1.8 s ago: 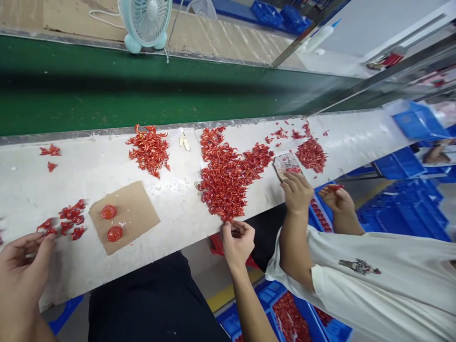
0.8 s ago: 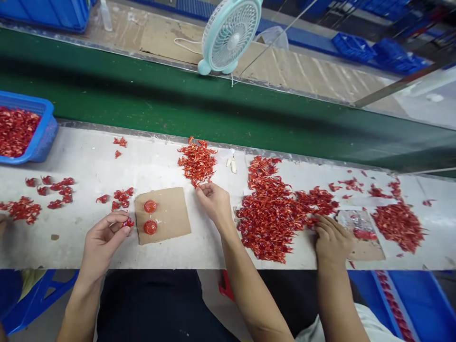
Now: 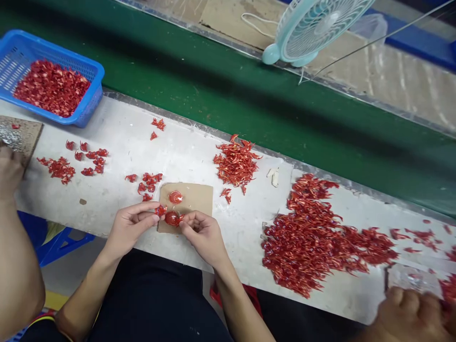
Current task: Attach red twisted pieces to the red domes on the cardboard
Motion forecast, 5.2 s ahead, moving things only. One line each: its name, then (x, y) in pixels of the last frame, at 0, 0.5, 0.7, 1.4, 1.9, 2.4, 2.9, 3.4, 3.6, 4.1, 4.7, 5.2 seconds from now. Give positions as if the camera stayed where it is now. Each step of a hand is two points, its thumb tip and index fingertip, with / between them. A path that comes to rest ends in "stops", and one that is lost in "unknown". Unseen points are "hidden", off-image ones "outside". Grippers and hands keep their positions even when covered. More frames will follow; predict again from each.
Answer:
small red plastic dome part: (160, 211) (158, 209) (156, 209) (160, 210) (166, 215) (176, 224) (176, 220) (183, 223) (192, 227) (251, 267) hidden hidden
red twisted piece: (181, 219) (186, 210) (179, 217) (178, 218) (185, 222) (183, 221) (182, 217) (189, 219) (199, 223) (263, 271) hidden hidden
small red plastic dome part: (132, 178) (132, 178) (132, 178) (132, 178) (132, 178) (132, 178) (132, 178) (132, 178) (132, 178) (134, 178) (131, 176) (157, 206)
left hand: (158, 217)/(159, 203) (156, 216)/(156, 204) (156, 216)/(156, 204) (159, 215)/(162, 206) (165, 221)/(164, 210) (174, 229)/(176, 218) (175, 226)/(175, 215) (183, 231)/(183, 220) (187, 233)/(191, 223) (140, 180)/(137, 171) (139, 181)/(131, 173) (156, 209)/(153, 202)
right hand: (178, 223)/(182, 226) (186, 211)/(190, 215) (181, 216)/(186, 220) (176, 216)/(181, 222) (186, 218)/(189, 223) (185, 217)/(187, 225) (185, 217)/(184, 222) (186, 223)/(191, 223) (198, 228)/(208, 229) (258, 269)/(270, 277) (280, 276)/(291, 288) (231, 207)/(231, 203)

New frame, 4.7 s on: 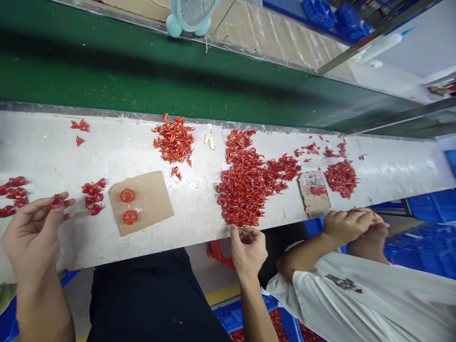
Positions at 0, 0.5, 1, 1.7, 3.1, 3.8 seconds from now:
small red plastic dome part: (57, 202) (97, 221) (94, 221) (96, 222) (116, 221) (138, 222)
red twisted piece: hidden hidden (160, 195) (128, 202) (125, 212) (145, 215)
left hand: (68, 204)/(55, 199) (97, 224)/(93, 219) (100, 226)/(100, 213) (103, 227)/(102, 214) (119, 226)/(118, 215) (136, 228)/(138, 214)
right hand: (234, 225)/(244, 229) (179, 187)/(180, 184) (156, 196)/(162, 200) (126, 201)/(134, 204) (125, 216)/(127, 214) (145, 219)/(155, 215)

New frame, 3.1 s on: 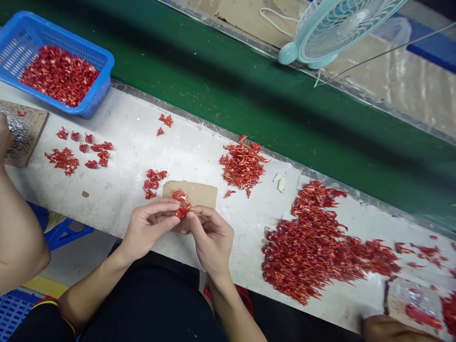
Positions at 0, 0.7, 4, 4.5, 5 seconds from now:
small red plastic dome part: (181, 213) (195, 224) hidden hidden hidden
red twisted piece: (187, 208) (201, 219) hidden hidden hidden
left hand: (179, 218)/(180, 207) (191, 228)/(195, 215) unknown
right hand: (188, 212)/(188, 211) (201, 224)/(209, 225) (299, 253)/(319, 248) (303, 251)/(324, 245) (278, 238)/(296, 229)

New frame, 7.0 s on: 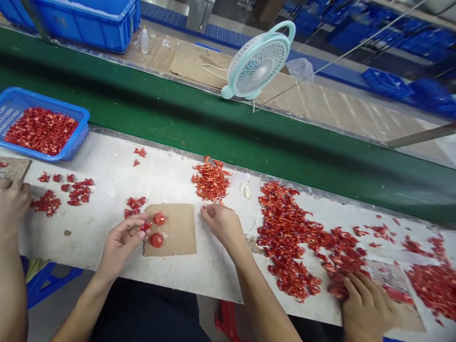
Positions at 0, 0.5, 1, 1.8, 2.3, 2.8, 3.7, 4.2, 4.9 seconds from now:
small red plastic dome part: (145, 226) (142, 225) (140, 224) (142, 224) (156, 262) outside (144, 230) (155, 230) (161, 230)
red twisted piece: hidden hidden hidden hidden hidden hidden (165, 219) (163, 229) (166, 228)
left hand: (144, 232)/(144, 225) (140, 230)/(139, 223) (138, 229)/(136, 221) (139, 229)/(139, 217) outside/(139, 307) outside (141, 235)/(143, 225) (153, 235)/(153, 223) (159, 236)/(159, 224)
right hand: (204, 210)/(206, 218) (205, 206)/(203, 196) (208, 231)/(204, 225) (218, 215)/(210, 214) (211, 216)/(213, 214) (214, 215)/(212, 217) (164, 222)/(167, 225) (164, 225)/(166, 231) (165, 230)/(166, 229)

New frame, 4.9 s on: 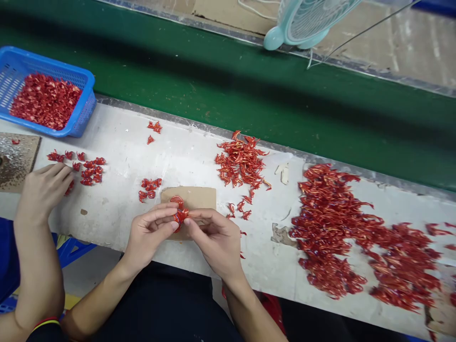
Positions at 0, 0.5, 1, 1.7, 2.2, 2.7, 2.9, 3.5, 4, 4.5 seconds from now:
small red plastic dome part: (180, 217) (210, 229) (298, 256) hidden hidden hidden hidden hidden hidden hidden
red twisted piece: (185, 215) (217, 227) (305, 259) hidden hidden hidden hidden hidden hidden hidden
small red plastic dome part: hidden hidden (139, 192) (147, 202) (158, 213) (155, 212) (155, 213) (162, 214) (174, 221) (174, 221)
red twisted piece: hidden hidden hidden hidden hidden (203, 222) (189, 210) (184, 210) (180, 219) (180, 217)
left hand: (177, 223)/(177, 210) (169, 218)/(172, 207) (142, 197)/(138, 188) (150, 205)/(145, 199) (159, 216)/(158, 209) (153, 217)/(155, 204) (153, 218)/(155, 206) (161, 220)/(162, 208) (173, 230)/(172, 216) (173, 227)/(170, 213)
right hand: (185, 218)/(185, 216) (213, 229)/(223, 229) (297, 256)/(310, 262) (273, 230)/(270, 225) (255, 214)/(247, 211) (208, 217)/(207, 223) (191, 207)/(191, 212) (186, 205)/(188, 213) (180, 216)/(180, 220) (182, 223)/(179, 217)

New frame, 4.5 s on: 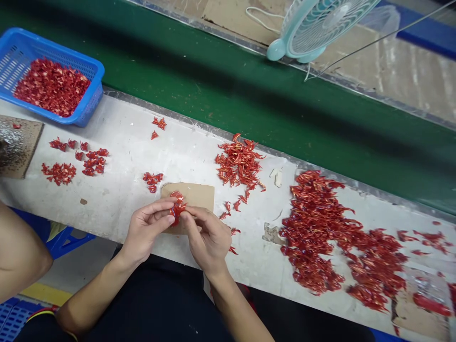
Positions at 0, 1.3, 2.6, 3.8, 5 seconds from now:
small red plastic dome part: hidden (147, 166) (164, 198) (164, 201) (184, 209)
left hand: (174, 217)/(173, 205) (147, 172)/(146, 163) (161, 202)/(163, 190) (158, 198)/(159, 191) (182, 215)/(184, 205)
right hand: (184, 215)/(181, 208) (291, 262)/(303, 271) (245, 212)/(238, 209) (189, 197)/(188, 204) (188, 212)/(191, 209)

